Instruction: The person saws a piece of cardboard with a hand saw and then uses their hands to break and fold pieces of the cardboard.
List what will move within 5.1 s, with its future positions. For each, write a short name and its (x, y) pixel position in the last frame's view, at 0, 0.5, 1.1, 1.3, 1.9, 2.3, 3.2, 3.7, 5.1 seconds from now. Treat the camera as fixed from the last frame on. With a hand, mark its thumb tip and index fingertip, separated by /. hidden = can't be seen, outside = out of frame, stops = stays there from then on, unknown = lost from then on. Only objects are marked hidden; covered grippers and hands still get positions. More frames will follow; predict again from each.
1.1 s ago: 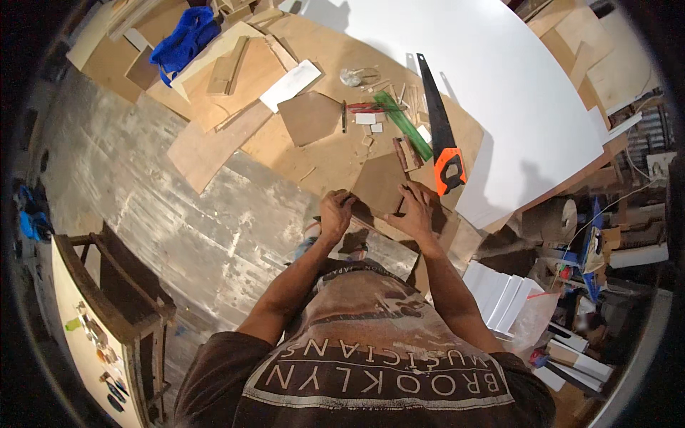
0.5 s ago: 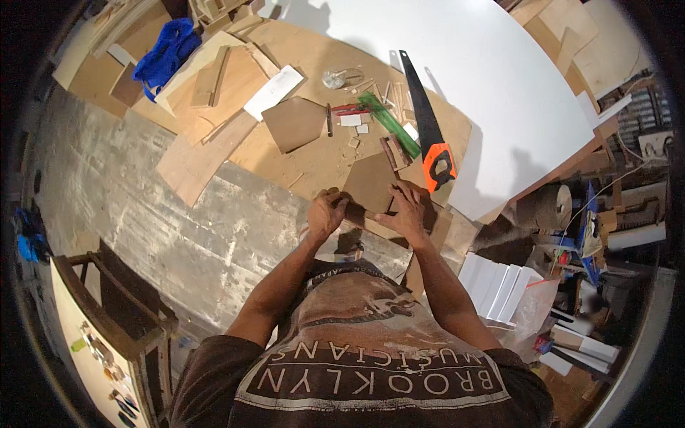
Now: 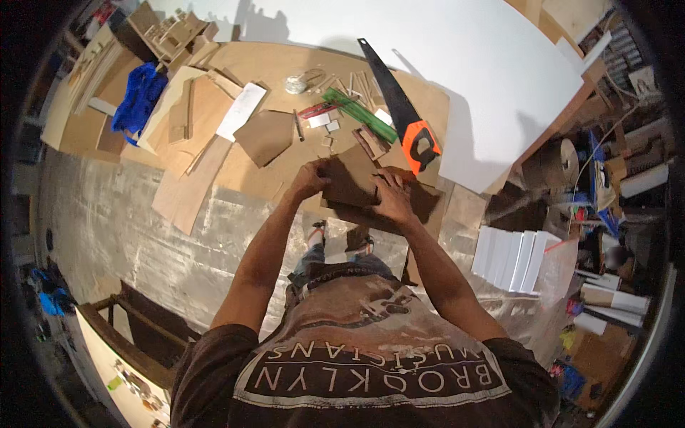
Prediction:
left hand: (328, 183)/(330, 161) (322, 190)/(331, 169) (329, 229)/(325, 209) (336, 235)/(337, 205) (339, 234)/(338, 201) (339, 233)/(338, 201) (337, 232)/(338, 200) (323, 194)/(320, 188) (324, 195)/(318, 193)
right hand: (368, 210)/(373, 177) (365, 212)/(372, 176) (366, 211)/(371, 176) (366, 211)/(372, 176) (365, 209)/(372, 174) (366, 209)/(372, 175) (371, 210)/(371, 175) (369, 210)/(370, 176) (364, 207)/(379, 162)

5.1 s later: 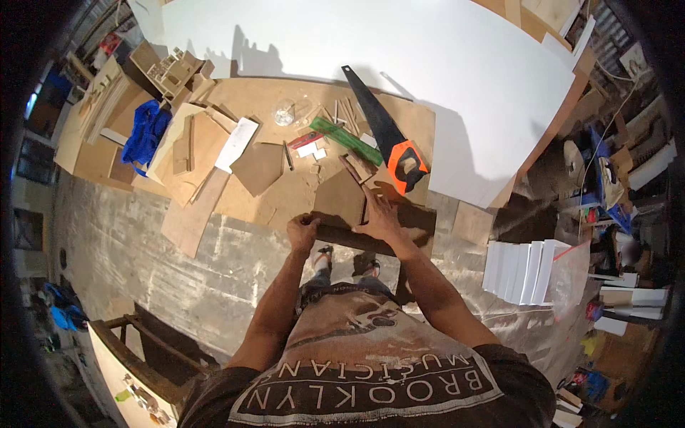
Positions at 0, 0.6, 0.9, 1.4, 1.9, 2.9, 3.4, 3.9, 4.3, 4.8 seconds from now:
brown pentagon cardboard piece: (339, 198) (344, 197) (341, 210) (350, 200) (348, 200) (345, 202) (347, 199) (347, 198) (340, 195) (266, 195)
black pen: (288, 155) (288, 155) (288, 155) (284, 156) (366, 198) (356, 234) (363, 191) (356, 233) (399, 255) (407, 255)
left hand: (318, 220)/(313, 218) (339, 223)/(326, 204) (341, 223)/(322, 199) (339, 224)/(322, 202) (339, 224)/(318, 188) (336, 222)/(319, 189) (338, 224)/(319, 190) (340, 221)/(320, 183) (330, 208)/(319, 173) (247, 190)/(246, 183)
right hand: (356, 229)/(367, 184) (362, 229)/(367, 194) (324, 185)/(328, 176) (299, 171)/(307, 159) (376, 216)/(378, 213) (363, 261)/(367, 251) (372, 220)/(374, 210) (367, 259)/(368, 252) (397, 268)/(400, 256) (402, 258)/(406, 249)

